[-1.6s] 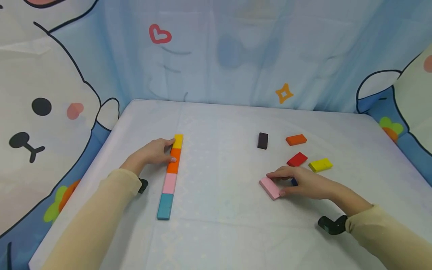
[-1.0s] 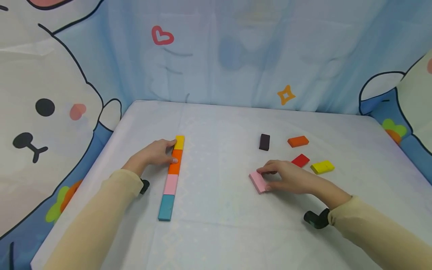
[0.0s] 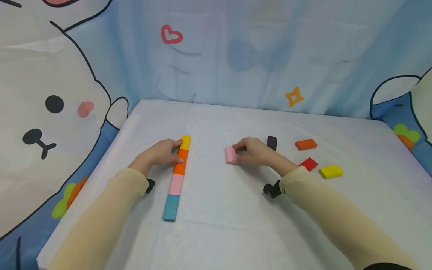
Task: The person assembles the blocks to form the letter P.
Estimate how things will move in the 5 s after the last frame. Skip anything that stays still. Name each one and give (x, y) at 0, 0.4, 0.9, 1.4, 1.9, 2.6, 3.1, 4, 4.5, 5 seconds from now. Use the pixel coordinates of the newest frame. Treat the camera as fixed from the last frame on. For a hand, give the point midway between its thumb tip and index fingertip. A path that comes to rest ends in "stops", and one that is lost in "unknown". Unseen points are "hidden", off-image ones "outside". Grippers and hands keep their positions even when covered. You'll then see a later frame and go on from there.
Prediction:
pink block: (231, 154) (221, 146) (211, 139) (200, 133) (196, 130) (188, 128) stops
right hand: (246, 153) (236, 145) (226, 137) (215, 132) (210, 129) (203, 128) stops

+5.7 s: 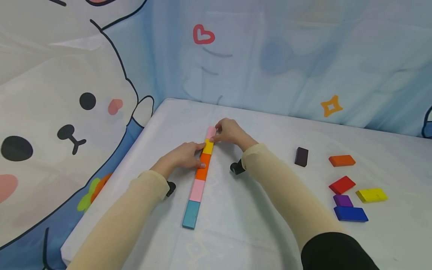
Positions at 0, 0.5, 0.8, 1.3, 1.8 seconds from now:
left hand: (218, 154) (219, 145) (223, 142) stops
right hand: (225, 134) (226, 134) (225, 135) (226, 135) (241, 137)

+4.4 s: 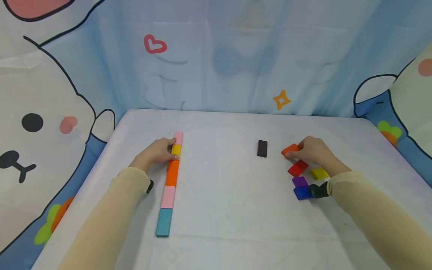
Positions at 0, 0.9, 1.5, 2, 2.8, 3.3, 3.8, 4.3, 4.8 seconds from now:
orange block: (291, 150) (281, 159) (279, 163) (262, 168) (231, 158) (219, 151) (208, 145) (200, 141) (195, 139)
right hand: (305, 153) (296, 156) (295, 160) (279, 165) (250, 156) (238, 149) (226, 143) (218, 139) (213, 136)

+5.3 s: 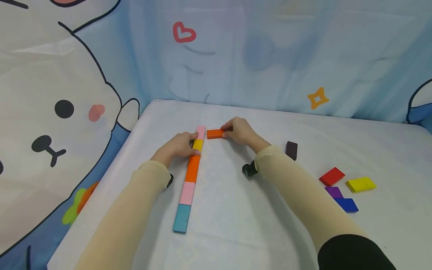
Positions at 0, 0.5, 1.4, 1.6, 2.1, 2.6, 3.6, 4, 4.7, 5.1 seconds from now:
dark brown block: (292, 150) (292, 150) (292, 150) (292, 150) (292, 150) (292, 150) (294, 153) (296, 155) (289, 154) (270, 149)
right hand: (234, 132) (233, 131) (233, 131) (233, 131) (237, 131) (260, 133) (306, 144) (312, 150) (307, 151) (289, 147)

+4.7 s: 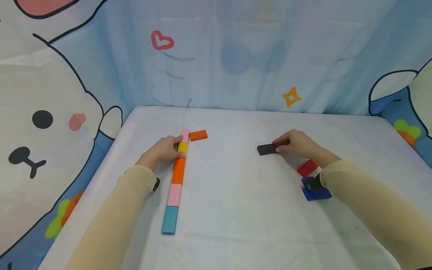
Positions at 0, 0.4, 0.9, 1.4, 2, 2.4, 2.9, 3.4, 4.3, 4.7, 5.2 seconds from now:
dark brown block: (267, 149) (250, 146) (235, 143) (226, 138) (219, 135) stops
right hand: (285, 146) (269, 144) (254, 140) (244, 137) (238, 134) (236, 134) (235, 134) (235, 134) (264, 140) (295, 150) (318, 161)

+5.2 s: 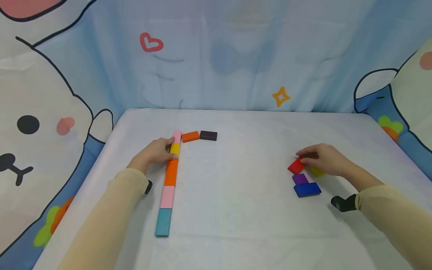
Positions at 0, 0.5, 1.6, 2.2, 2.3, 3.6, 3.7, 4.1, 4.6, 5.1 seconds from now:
red block: (297, 166) (298, 165) (285, 157) (259, 149) (256, 149) (228, 142) (227, 142) (223, 142) stops
right hand: (307, 158) (312, 163) (297, 156) (273, 148) (271, 148) (242, 141) (241, 140) (238, 140) stops

